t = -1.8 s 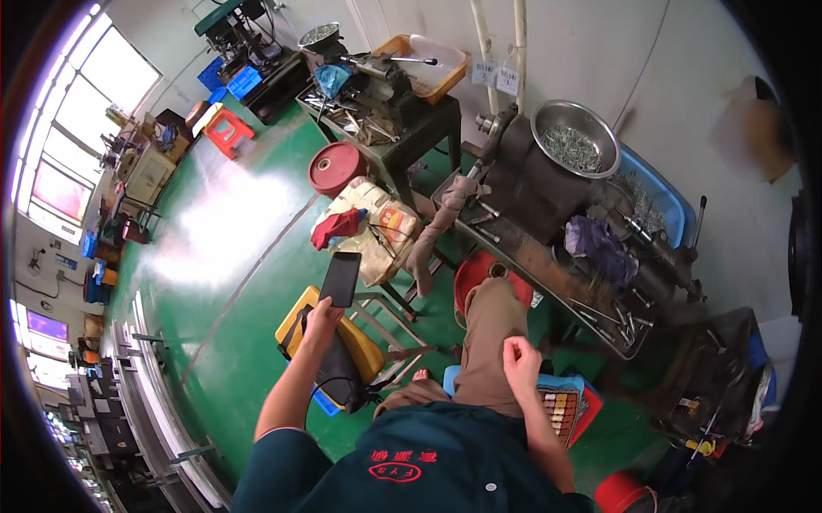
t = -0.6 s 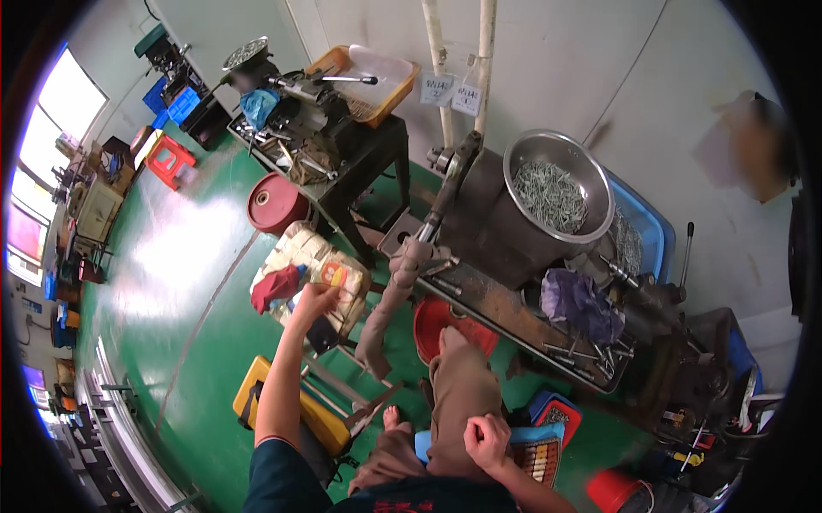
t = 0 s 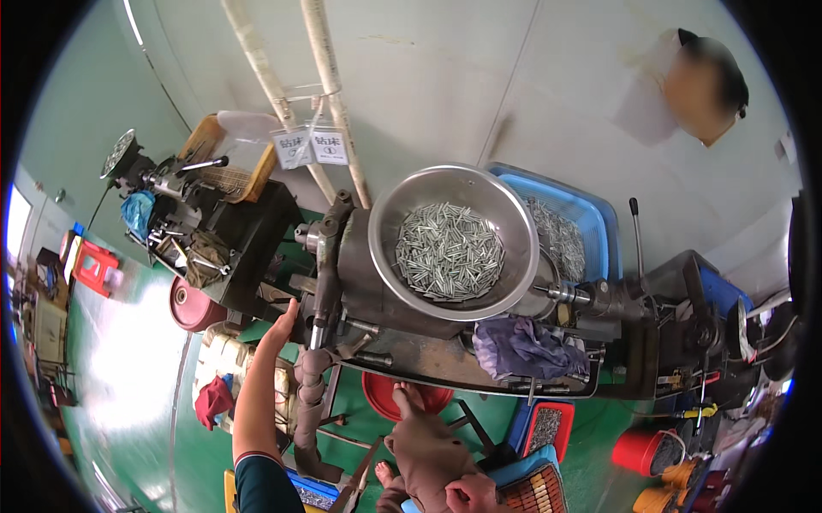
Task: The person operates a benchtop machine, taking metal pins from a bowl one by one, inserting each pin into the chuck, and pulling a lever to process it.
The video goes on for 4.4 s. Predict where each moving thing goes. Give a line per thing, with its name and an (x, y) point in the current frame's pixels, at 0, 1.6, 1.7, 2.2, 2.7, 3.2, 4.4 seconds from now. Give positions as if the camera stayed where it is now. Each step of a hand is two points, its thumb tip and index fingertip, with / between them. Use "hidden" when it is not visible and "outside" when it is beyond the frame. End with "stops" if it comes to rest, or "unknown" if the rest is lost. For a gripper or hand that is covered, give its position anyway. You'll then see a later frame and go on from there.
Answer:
left hand: (291, 301)/(303, 321) (267, 298)/(281, 305) (266, 297)/(280, 305) (246, 289)/(261, 294) (214, 375)/(222, 362) (361, 493)/(359, 488) outside
right hand: (453, 491)/(454, 493) (441, 489)/(444, 487) (441, 489)/(443, 488) (442, 491)/(444, 490) (515, 472)/(522, 453) (509, 467)/(513, 453) (516, 457)/(515, 446)

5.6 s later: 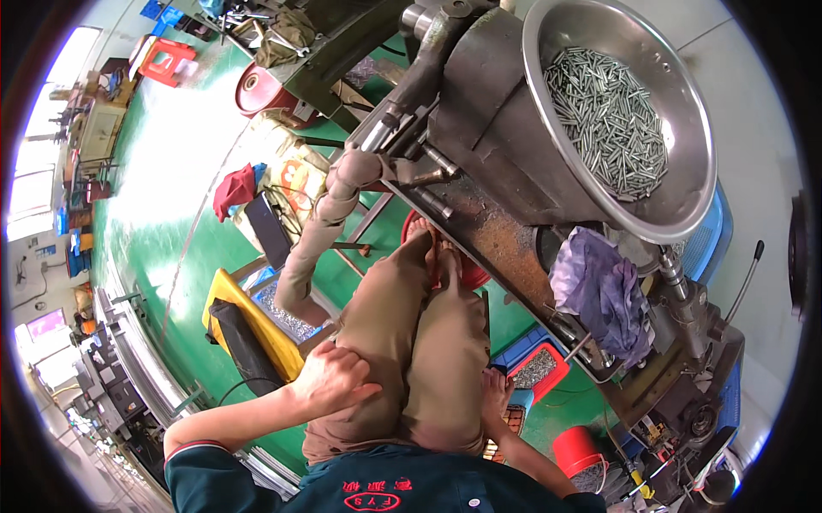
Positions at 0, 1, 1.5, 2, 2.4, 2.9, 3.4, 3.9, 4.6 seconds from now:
cloth-wrapped lever: (324, 224) (337, 232) (344, 211) (318, 235) (318, 235) (318, 235) (318, 235) (318, 235) (337, 195)
left hand: (377, 392)/(354, 381) (328, 270)/(322, 217) (337, 253)/(329, 203) (353, 333)/(357, 334) (400, 191)/(405, 189) (402, 284)/(405, 285) (393, 319)/(395, 320) (293, 290)/(295, 284) (327, 230)/(314, 219)
right hand: (478, 386)/(484, 372) (473, 397)/(477, 384) (486, 376)/(487, 368) (519, 399)/(527, 394) (514, 389)/(519, 382) (513, 376)/(515, 370) (527, 408)/(524, 401) (540, 362)/(540, 359) (569, 138)/(610, 79)

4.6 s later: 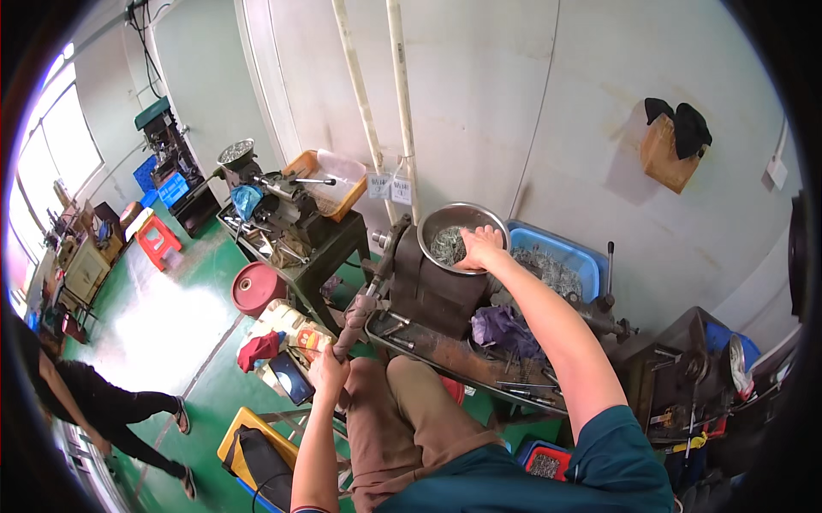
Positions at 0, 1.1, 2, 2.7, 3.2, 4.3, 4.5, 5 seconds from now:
cloth-wrapped lever: (351, 330) (349, 325) (350, 326) (351, 325) (320, 310) stops
steel lever with black grip: (610, 267) (610, 267) (610, 267) (610, 267) (610, 267) (631, 324) stops
small metal pin: hidden (527, 271) (506, 284) stops
left hand: (342, 358)/(332, 354) (338, 359)/(323, 352) (338, 361)/(324, 355) (337, 361)/(323, 356) (296, 338)/(292, 333) stops
right hand: (455, 272)/(466, 236) (524, 272)/(528, 275) (506, 287)/(504, 287) (504, 289)/(504, 287) (514, 279)/(515, 278) (638, 333)/(648, 345) stops

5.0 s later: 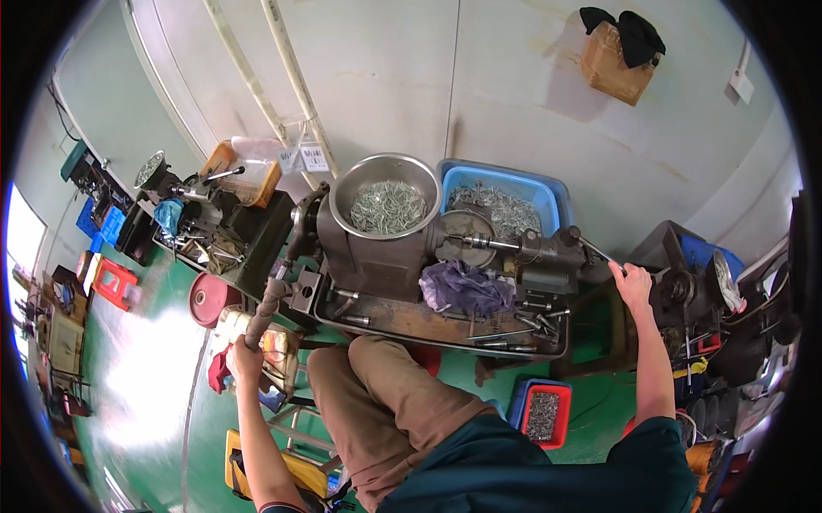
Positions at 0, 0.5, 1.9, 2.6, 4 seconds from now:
cloth-wrapped lever: (263, 314) (264, 314) (278, 320) (297, 323) (295, 324)
steel lever with black grip: (601, 254) (601, 254) (577, 198) stops
left hand: (254, 345)/(248, 344) (254, 346)/(249, 343) (270, 360)/(264, 360) (296, 368)/(286, 362) (295, 369)/(283, 361)
right hand: (612, 264)/(627, 276) (612, 265)/(627, 277) (452, 239)/(453, 234) (447, 178)/(451, 175) (454, 239)/(455, 232)

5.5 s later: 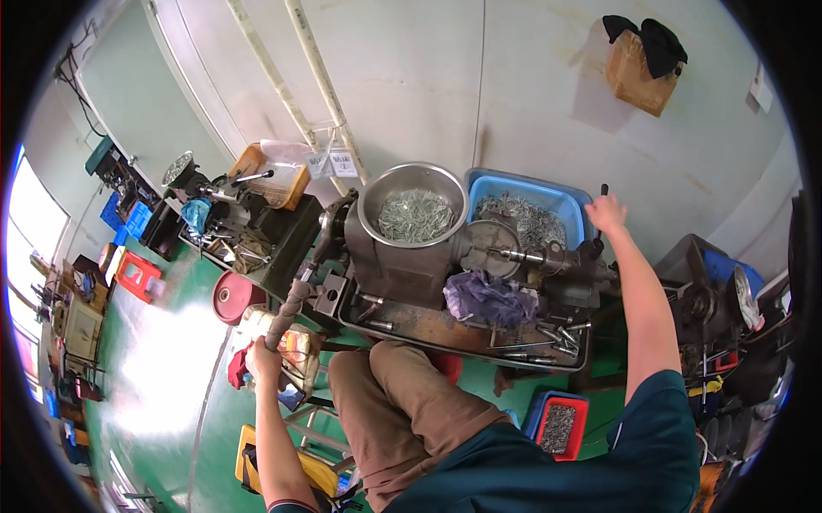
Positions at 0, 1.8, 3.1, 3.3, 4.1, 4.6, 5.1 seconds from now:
cloth-wrapped lever: (286, 314) (288, 316) (316, 327) stops
steel lever with black grip: (602, 210) (621, 266) (601, 210) stops
small metal pin: (478, 248) (478, 248) (475, 244) (508, 223) hidden hidden hidden
small metal pin: hidden hidden hidden hidden hidden (455, 181) (473, 241)
left hand: (271, 348)/(266, 343) (272, 349)/(268, 344) (312, 368)/(301, 361) stops
right hand: (586, 207)/(592, 209) (631, 278)/(646, 289) (480, 249)/(481, 244) (507, 221)/(511, 215) (432, 214)/(430, 210) (457, 187)/(459, 183) (480, 246)/(479, 240)

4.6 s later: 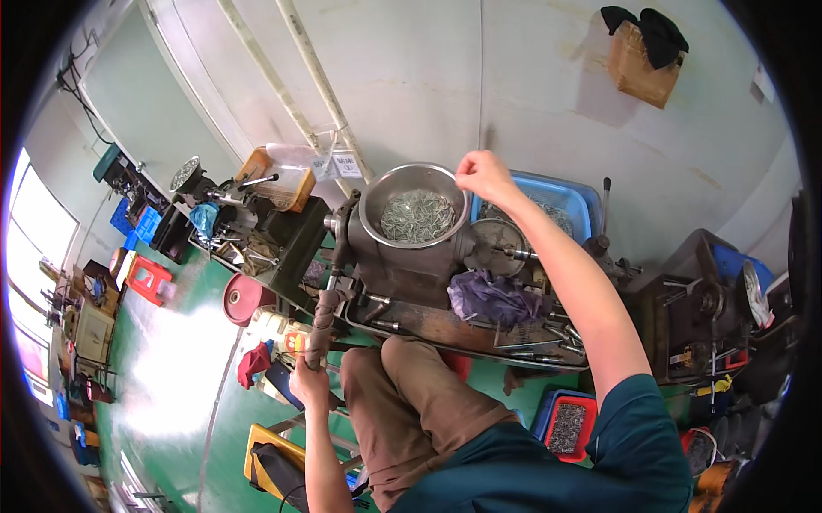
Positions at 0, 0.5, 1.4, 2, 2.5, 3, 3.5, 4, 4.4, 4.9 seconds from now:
cloth-wrapped lever: (321, 326) (322, 325) (305, 321) (292, 315) (292, 317) (293, 316) (294, 315) (293, 316) (292, 315) (317, 324)
steel lever with black grip: (606, 205) (606, 205) (606, 205) (607, 207) (631, 261) (630, 265) (629, 264) (634, 248) (607, 206) (607, 206)
small metal pin: (457, 180) (479, 240) (476, 244) (481, 246) (481, 246) (481, 246) (481, 246) (481, 246) (484, 243) (477, 244)
left hand: (317, 367)/(307, 361) (315, 367)/(306, 359) (294, 357)/(287, 355) (278, 351)/(273, 345) (278, 351)/(273, 346) (279, 350)/(274, 346) (279, 349)/(275, 345) (279, 350)/(274, 345) (277, 351)/(274, 346) (308, 364)/(302, 362)
right hand: (459, 186)/(461, 182) (485, 244)/(484, 239) (481, 247)/(485, 240) (590, 204)/(597, 206) (641, 269)/(655, 281) (639, 275)/(654, 289) (639, 275)/(653, 287) (637, 250)/(649, 245) (493, 242)/(494, 237) (481, 247)/(482, 243)

